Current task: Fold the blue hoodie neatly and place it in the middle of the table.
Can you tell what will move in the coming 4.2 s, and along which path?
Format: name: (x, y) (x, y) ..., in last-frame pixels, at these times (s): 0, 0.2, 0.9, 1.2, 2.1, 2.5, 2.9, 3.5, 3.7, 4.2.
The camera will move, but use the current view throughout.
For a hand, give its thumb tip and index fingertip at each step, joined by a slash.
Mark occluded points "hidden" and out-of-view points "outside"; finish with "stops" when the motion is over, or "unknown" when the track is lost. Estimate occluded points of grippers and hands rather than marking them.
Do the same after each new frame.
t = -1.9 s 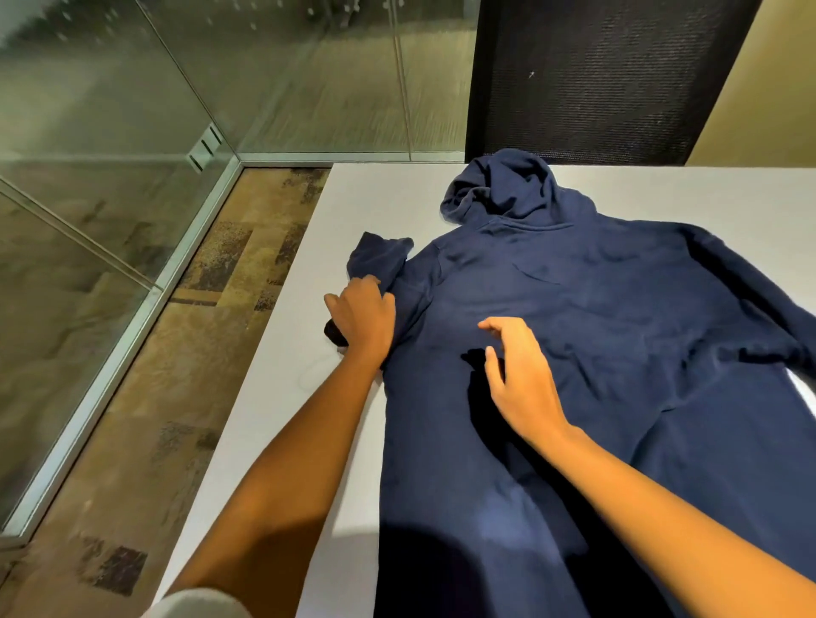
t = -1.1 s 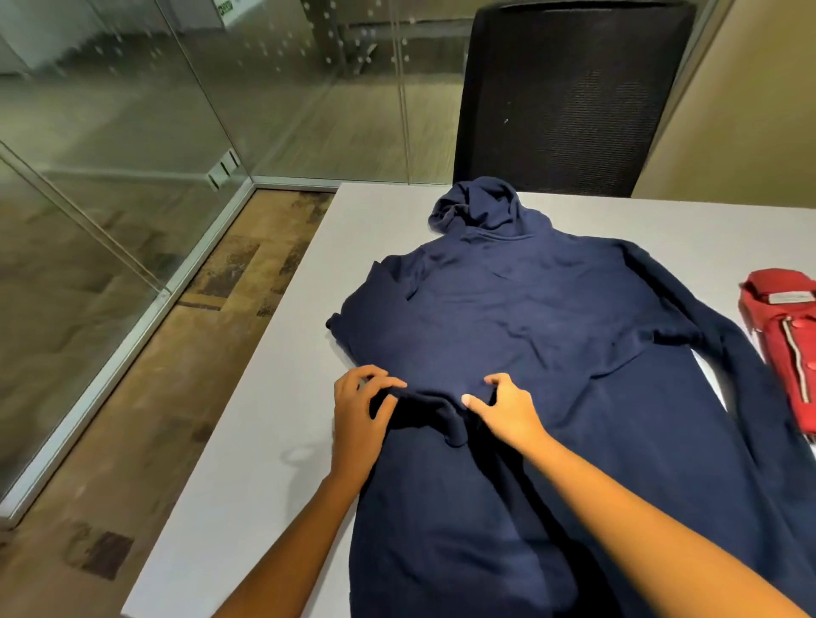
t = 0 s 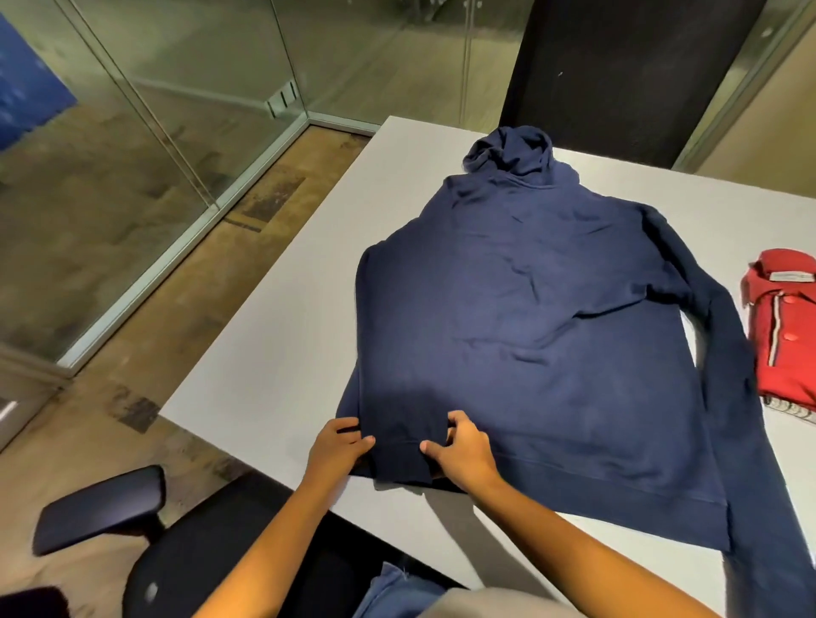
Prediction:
navy blue hoodie: (529, 331) (524, 334) (526, 328) (508, 315) (498, 319) (491, 302) (493, 293) (497, 294) (495, 300) (499, 289)
left hand: (370, 439)/(366, 428) (341, 411)/(336, 401) (419, 363)/(403, 336) (423, 353)/(411, 321) (404, 309)/(399, 294) (369, 236)/(366, 247) (350, 233)/(345, 238) (410, 245)/(396, 222) (410, 256)/(393, 232) (396, 253)/(382, 231)
right hand: (421, 443)/(437, 426) (415, 449)/(424, 431) (463, 343)/(450, 342) (460, 267)/(448, 264) (466, 188)/(462, 185) (442, 186)/(452, 189) (465, 170)/(468, 166) (419, 229)/(435, 199) (424, 219)/(440, 193) (452, 297)/(453, 273)

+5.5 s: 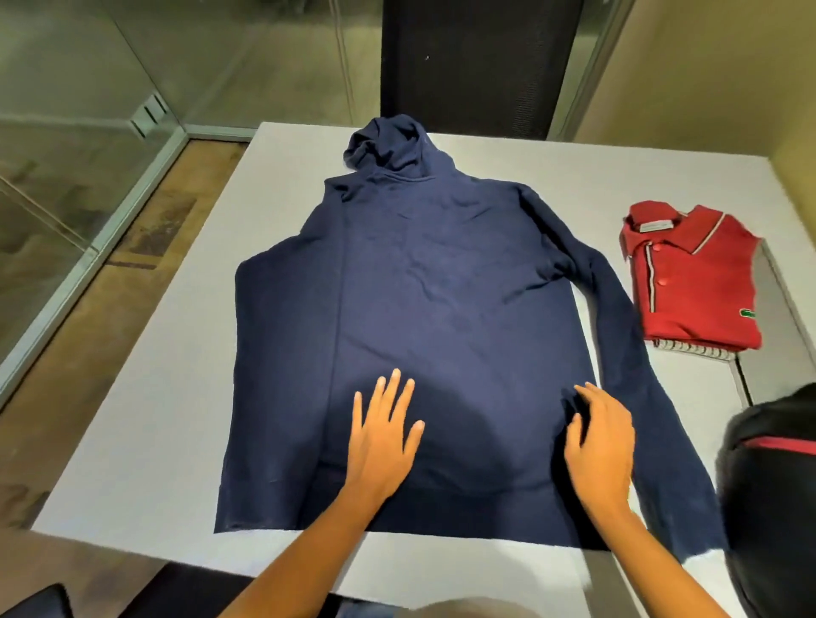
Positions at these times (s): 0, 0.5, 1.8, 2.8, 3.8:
navy blue hoodie: (440, 331) (436, 343) (424, 348) (401, 341) (427, 307)
left hand: (417, 420)/(407, 385) (434, 434)/(424, 406) (519, 462)/(514, 461) (429, 345)/(435, 339) (516, 184)/(499, 185)
right hand: (587, 423)/(588, 394) (666, 439)/(666, 424) (558, 377)/(561, 386) (519, 304)/(510, 279) (608, 289)/(593, 276)

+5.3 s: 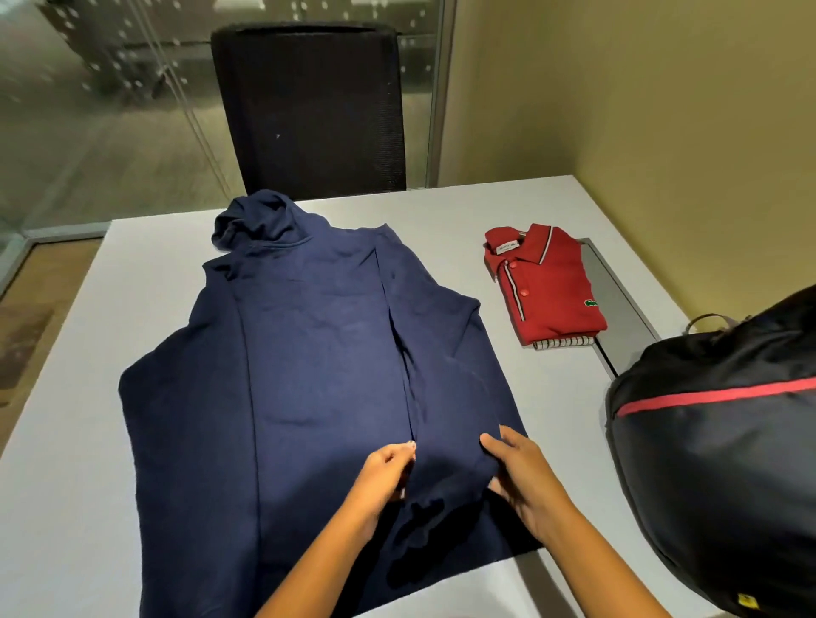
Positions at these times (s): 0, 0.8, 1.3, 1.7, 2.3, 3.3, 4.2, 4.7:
navy blue hoodie: (325, 395) (328, 405) (323, 393) (321, 381) (326, 383) (324, 408) (328, 402) (322, 369)
left hand: (416, 449)/(423, 465) (366, 492)/(367, 458) (427, 483)/(467, 483) (457, 480)/(466, 484) (465, 448)/(477, 447) (451, 469)/(419, 437) (504, 495)/(514, 457) (495, 501)/(513, 468)
right hand: (478, 439)/(470, 435) (489, 429)/(478, 424) (478, 334)/(474, 336) (465, 309)/(471, 307) (493, 346)/(497, 338) (539, 473)/(547, 475) (528, 421)/(532, 415) (482, 299)/(504, 293)

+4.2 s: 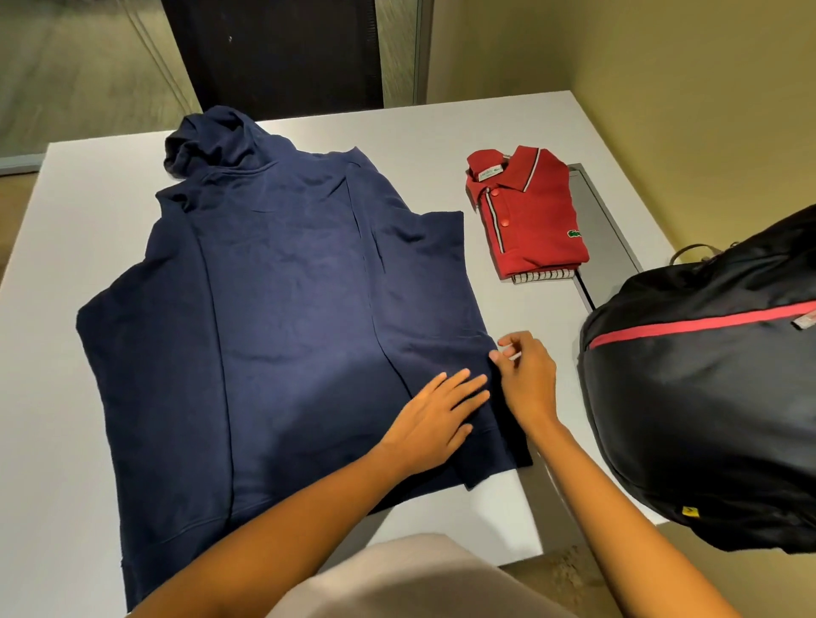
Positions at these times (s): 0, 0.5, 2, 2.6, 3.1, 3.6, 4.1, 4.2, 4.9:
navy blue hoodie: (293, 338) (286, 317) (308, 323) (304, 310) (296, 307) (299, 305) (295, 302) (296, 302) (313, 329)
left hand: (471, 423)/(483, 388) (463, 429)/(483, 398) (362, 165)/(366, 172) (380, 167)/(377, 181) (353, 158)/(362, 169) (349, 146)/(341, 148) (364, 202)/(350, 182) (365, 204)/(350, 182) (332, 292)/(309, 267)
right hand: (498, 353)/(502, 347) (459, 230)/(483, 224) (444, 228)/(445, 206) (445, 228)/(446, 202) (434, 222)/(446, 205) (445, 228)/(461, 210) (443, 224)/(459, 207) (443, 224)/(459, 207) (426, 313)/(434, 288)

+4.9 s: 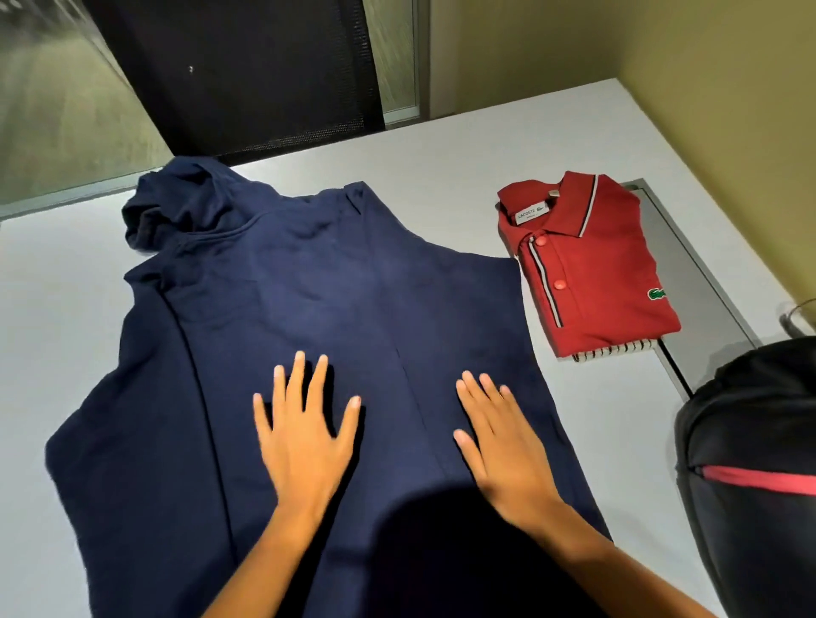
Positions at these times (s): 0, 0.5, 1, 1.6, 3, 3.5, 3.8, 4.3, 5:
navy blue hoodie: (312, 395) (312, 395) (312, 395) (362, 418) (381, 393) (413, 377) (397, 391) (401, 386) (392, 378)
left hand: (341, 412)/(309, 374) outside/(238, 569) outside outside outside outside outside outside outside/(378, 587)
right hand: (467, 428)/(473, 384) (530, 533)/(532, 475) (532, 608)/(517, 544) outside/(315, 607) (64, 410)/(63, 403) (341, 313)/(328, 311) (331, 403)/(319, 384) (354, 538)/(378, 476) (579, 577)/(622, 551)

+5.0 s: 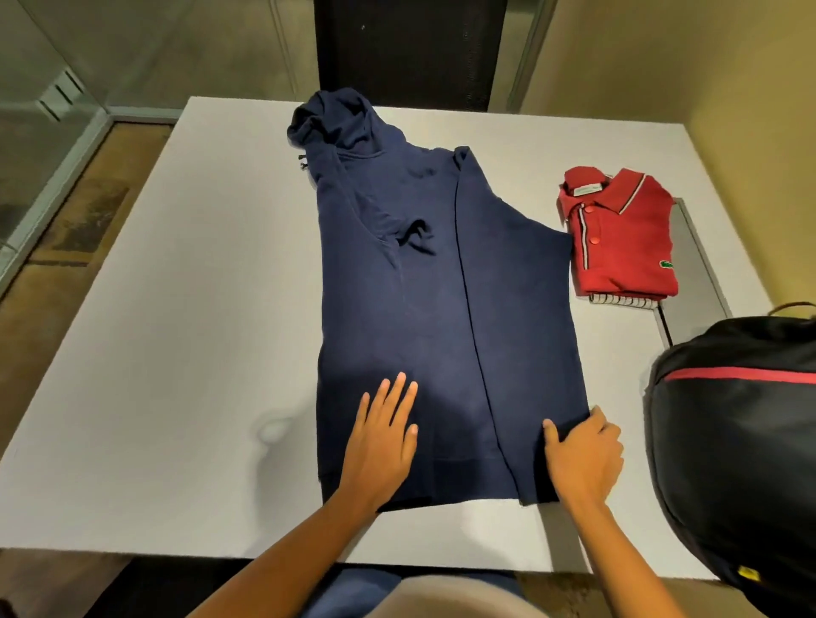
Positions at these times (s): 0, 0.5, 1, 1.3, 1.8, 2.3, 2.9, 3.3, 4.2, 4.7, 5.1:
navy blue hoodie: (433, 306) (413, 303) (400, 302) (402, 298) (401, 296) (401, 293) (399, 295) (405, 292) (403, 296) stops
left hand: (412, 424)/(408, 391) (398, 364)/(398, 339) (421, 350)/(421, 322) (407, 334)/(404, 304) (383, 346)/(376, 311) (379, 347)/(371, 313) (374, 354)/(364, 319) stops
right hand: (553, 427)/(590, 421) (449, 449)/(443, 401) (422, 467)/(420, 431) (446, 394)/(436, 371) (408, 313)/(414, 280) (410, 287)/(414, 257) (428, 241)/(410, 204) (433, 217)/(437, 211) (424, 409)/(421, 351) (419, 400)/(421, 369) (421, 331)/(424, 302)

